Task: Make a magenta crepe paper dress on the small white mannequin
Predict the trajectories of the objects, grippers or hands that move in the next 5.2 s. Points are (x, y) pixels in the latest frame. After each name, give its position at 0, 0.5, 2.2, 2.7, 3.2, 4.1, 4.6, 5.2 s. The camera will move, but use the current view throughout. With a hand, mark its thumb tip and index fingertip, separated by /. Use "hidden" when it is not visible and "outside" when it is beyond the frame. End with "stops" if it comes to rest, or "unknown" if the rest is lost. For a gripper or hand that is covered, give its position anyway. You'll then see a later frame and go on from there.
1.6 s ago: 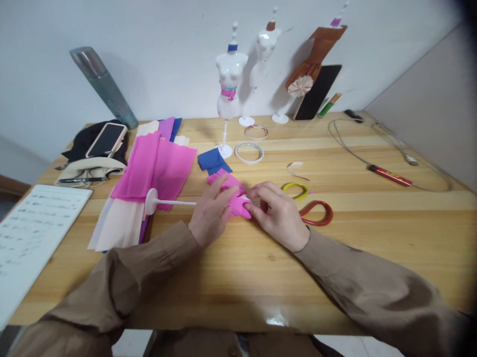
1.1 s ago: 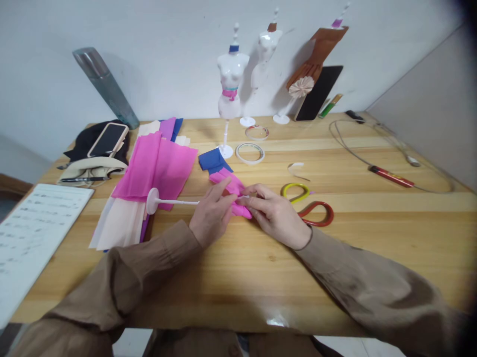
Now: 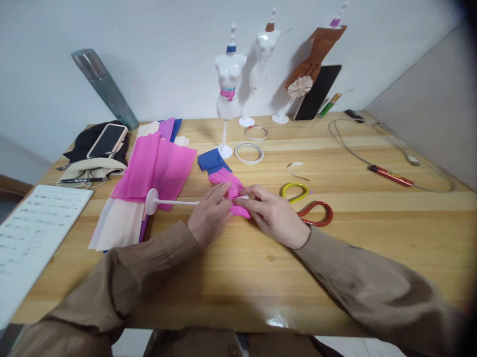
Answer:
small white mannequin with red collar: (222, 203) (225, 203) (224, 188) (220, 198) (223, 204) (206, 188) (212, 195) (211, 200)
magenta crepe paper strip: (233, 189) (233, 189) (247, 180) (246, 172) (241, 171) (254, 167) (250, 167) (250, 166)
left hand: (232, 207)/(234, 207) (225, 204)/(231, 206) (227, 193)/(238, 181) (230, 183)/(229, 186) (235, 190)/(229, 183) (221, 179)/(211, 172) (220, 180)/(212, 173) (221, 177)/(216, 180)
right hand: (247, 206)/(231, 202) (247, 208)/(229, 204) (300, 291)/(271, 293) unknown

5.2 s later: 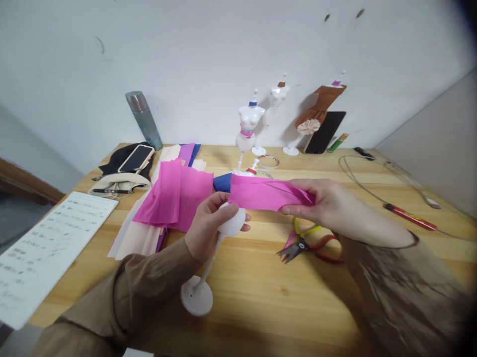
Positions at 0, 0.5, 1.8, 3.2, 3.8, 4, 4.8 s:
magenta crepe paper strip: (267, 194) (265, 195) (262, 197) (256, 199) (253, 201) (252, 198) (257, 202)
left hand: (243, 202)/(236, 203) (237, 200)/(239, 203) (235, 195)/(228, 202) (235, 197)/(239, 205) (237, 199)/(249, 200) (236, 200)/(241, 201) (238, 201)/(239, 203)
right hand: (277, 206)/(277, 202) (271, 209)/(278, 208) (274, 219)/(285, 217) (270, 210)/(273, 212) (261, 211)/(276, 219) (260, 212)/(265, 215) (274, 199)/(265, 209)

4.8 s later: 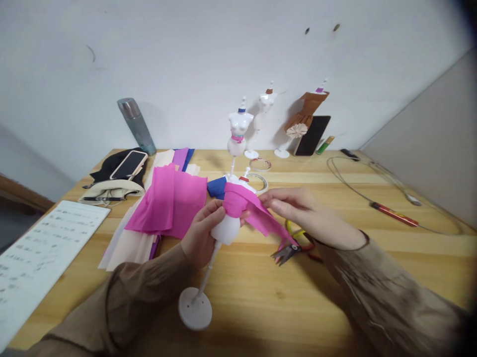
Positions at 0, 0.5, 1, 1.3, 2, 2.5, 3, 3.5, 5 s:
small white mannequin with red collar: (226, 228) (227, 228) (225, 228) (224, 229) (228, 234) (232, 238) (237, 243) (240, 250) (249, 211)
magenta crepe paper strip: (249, 206) (250, 205) (253, 209) (249, 208) (249, 207) (251, 210) (251, 213) (256, 220) (254, 181)
left hand: (231, 207)/(232, 208) (231, 207)/(231, 208) (228, 206)/(228, 209) (226, 204)/(230, 210) (229, 204)/(242, 208) (233, 208)/(247, 209) (236, 211)/(256, 216) (241, 222)/(246, 227) (249, 188)/(246, 191)
right hand: (265, 203)/(258, 213) (262, 203)/(268, 217) (262, 211)/(263, 216) (261, 218)/(265, 220) (261, 216)/(266, 218) (263, 213)/(267, 217) (259, 216)/(261, 220) (251, 220)/(262, 230) (258, 195)/(265, 200)

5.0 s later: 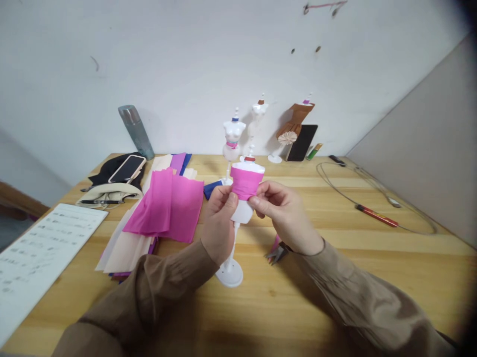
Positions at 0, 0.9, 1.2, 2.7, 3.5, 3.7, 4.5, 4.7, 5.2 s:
small white mannequin with red collar: (241, 211) (244, 218) (250, 218) (246, 222) (252, 222) (252, 223) (250, 224) (251, 225) (246, 220)
magenta crepe paper strip: (246, 183) (247, 187) (250, 188) (252, 191) (256, 192) (256, 191) (257, 192) (258, 194) (254, 192)
left hand: (241, 190)/(239, 193) (247, 194)/(236, 205) (250, 199)/(238, 206) (246, 196)/(249, 196) (252, 202)/(248, 198) (250, 199)/(248, 200) (251, 197)/(249, 201) (251, 199)/(250, 202) (246, 196)/(243, 198)
right hand: (249, 197)/(256, 201) (246, 199)/(255, 205) (248, 199)/(264, 205) (258, 202)/(268, 212) (276, 194)/(280, 188) (283, 197)/(286, 180) (277, 194)/(274, 197) (277, 195)/(276, 197) (275, 194)/(274, 184)

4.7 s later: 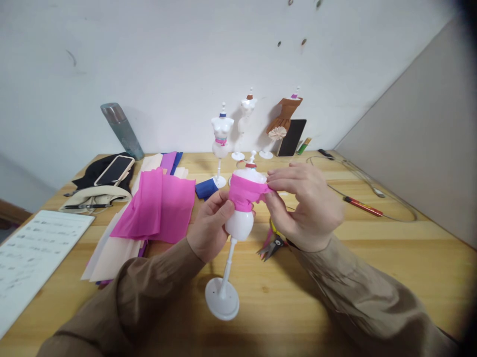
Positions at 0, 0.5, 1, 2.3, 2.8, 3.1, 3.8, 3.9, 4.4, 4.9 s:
small white mannequin with red collar: (239, 224) (234, 220) (240, 224) (246, 224) (245, 226) (247, 229) (245, 228) (245, 226) (225, 202) (230, 197)
magenta crepe paper strip: (245, 192) (242, 190) (249, 195) (251, 193) (248, 194) (251, 196) (251, 195) (251, 194) (222, 174) (230, 171)
left hand: (238, 197)/(239, 200) (233, 195)/(232, 196) (239, 205)/(236, 199) (244, 207)/(234, 207) (245, 206)/(236, 208) (247, 208)/(236, 210) (245, 208)/(235, 210) (246, 208)/(234, 209) (225, 187)/(216, 191) (225, 190)/(228, 186)
right hand: (265, 192)/(262, 194) (262, 191)/(261, 181) (297, 180)/(274, 181) (273, 187)/(271, 184) (266, 191)/(267, 191) (272, 189)/(270, 186) (274, 189)/(267, 181) (275, 190)/(271, 178) (223, 212)/(223, 195) (221, 216)/(223, 197)

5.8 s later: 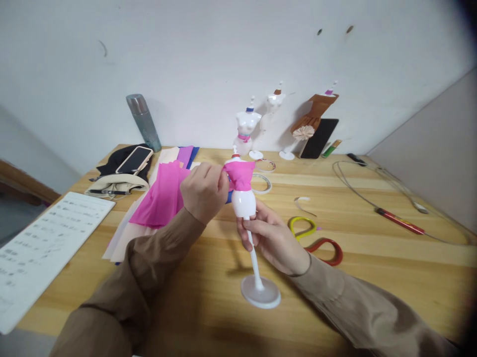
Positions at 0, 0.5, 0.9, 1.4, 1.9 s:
small white mannequin with red collar: (244, 203) (243, 204) (240, 205) (241, 202) (247, 193)
magenta crepe paper strip: (239, 176) (240, 177) (237, 178) (236, 176) (248, 166)
left hand: (221, 170)/(222, 178) (223, 172)/(225, 178) (219, 169)/(224, 169) (216, 168)/(223, 162) (228, 174)/(227, 182)
right hand: (240, 223)/(239, 208) (237, 224)/(238, 209) (236, 227)/(236, 211) (236, 223)/(236, 205) (240, 211)/(246, 186)

